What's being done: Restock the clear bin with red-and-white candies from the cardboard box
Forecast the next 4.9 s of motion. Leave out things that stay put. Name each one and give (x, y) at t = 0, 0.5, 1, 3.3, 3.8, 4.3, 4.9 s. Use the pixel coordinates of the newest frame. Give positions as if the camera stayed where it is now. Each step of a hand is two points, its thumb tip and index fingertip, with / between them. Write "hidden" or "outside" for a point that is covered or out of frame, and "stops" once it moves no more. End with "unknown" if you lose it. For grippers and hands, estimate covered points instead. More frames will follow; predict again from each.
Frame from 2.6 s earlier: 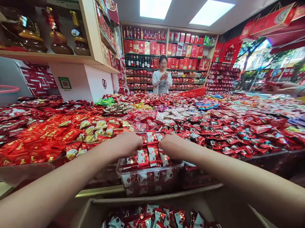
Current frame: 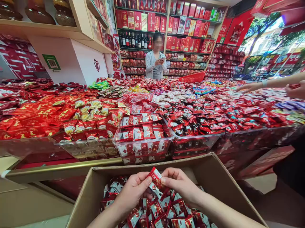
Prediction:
red-and-white candy packet: (156, 181) (152, 189) (156, 181) hidden hidden hidden hidden
left hand: (154, 177)/(158, 177) (155, 192)/(155, 172) (159, 186)/(150, 166) unknown
right hand: (162, 179)/(163, 183) (159, 191)/(159, 187) (162, 177)/(166, 181) unknown

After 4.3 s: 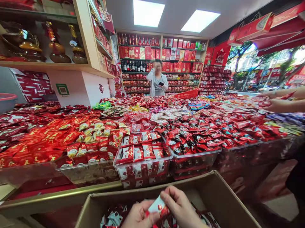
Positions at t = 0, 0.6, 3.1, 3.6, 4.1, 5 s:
red-and-white candy packet: (158, 206) (158, 203) (138, 157) (127, 160) stops
red-and-white candy packet: hidden hidden hidden hidden outside (159, 207)
left hand: (161, 211)/(165, 202) (150, 194)/(161, 194) unknown
right hand: (162, 192)/(167, 201) (165, 196)/(168, 201) (140, 156)/(139, 151) unknown

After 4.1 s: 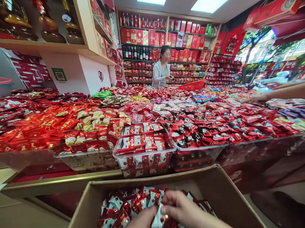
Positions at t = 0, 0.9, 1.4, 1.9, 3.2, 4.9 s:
red-and-white candy packet: (159, 216) (158, 196) (152, 189) (146, 180) (130, 145) hidden
left hand: (169, 224)/(168, 215) (160, 205)/(165, 198) unknown
right hand: (161, 205)/(166, 205) (170, 157)/(166, 159) (161, 147)/(159, 140) (154, 177)/(154, 178) (129, 143)/(129, 146) (130, 147)/(129, 146)

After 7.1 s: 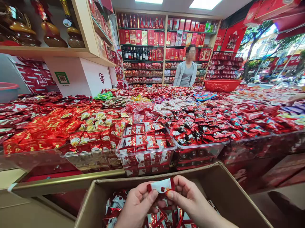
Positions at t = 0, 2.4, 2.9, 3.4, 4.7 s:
left hand: (159, 189)/(162, 185) (163, 213)/(164, 209) outside unknown
right hand: (168, 190)/(168, 190) (180, 151)/(176, 154) unknown

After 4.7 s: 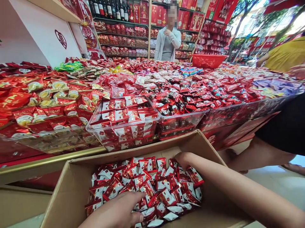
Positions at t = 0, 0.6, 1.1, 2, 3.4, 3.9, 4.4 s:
red-and-white candy packet: hidden hidden (138, 166) (139, 100) (137, 110) hidden hidden
left hand: (139, 217)/(146, 196) (134, 195)/(138, 176) (142, 170)/(146, 163) (129, 107)/(141, 94) (133, 117)/(132, 124) (119, 150)/(129, 140) unknown
right hand: (177, 166)/(179, 164) (145, 169)/(144, 169) (142, 162)/(145, 162) (151, 97)/(146, 99) (148, 110)/(144, 115) (161, 146)/(157, 149) (157, 205)/(155, 205)

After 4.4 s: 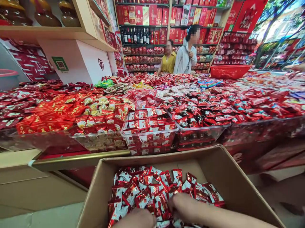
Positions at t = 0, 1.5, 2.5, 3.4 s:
red-and-white candy packet: hidden (164, 193) (140, 121) (140, 124)
right hand: (174, 217)/(171, 216) (168, 198)/(168, 195) (147, 119)/(148, 117) (146, 127)/(146, 128)

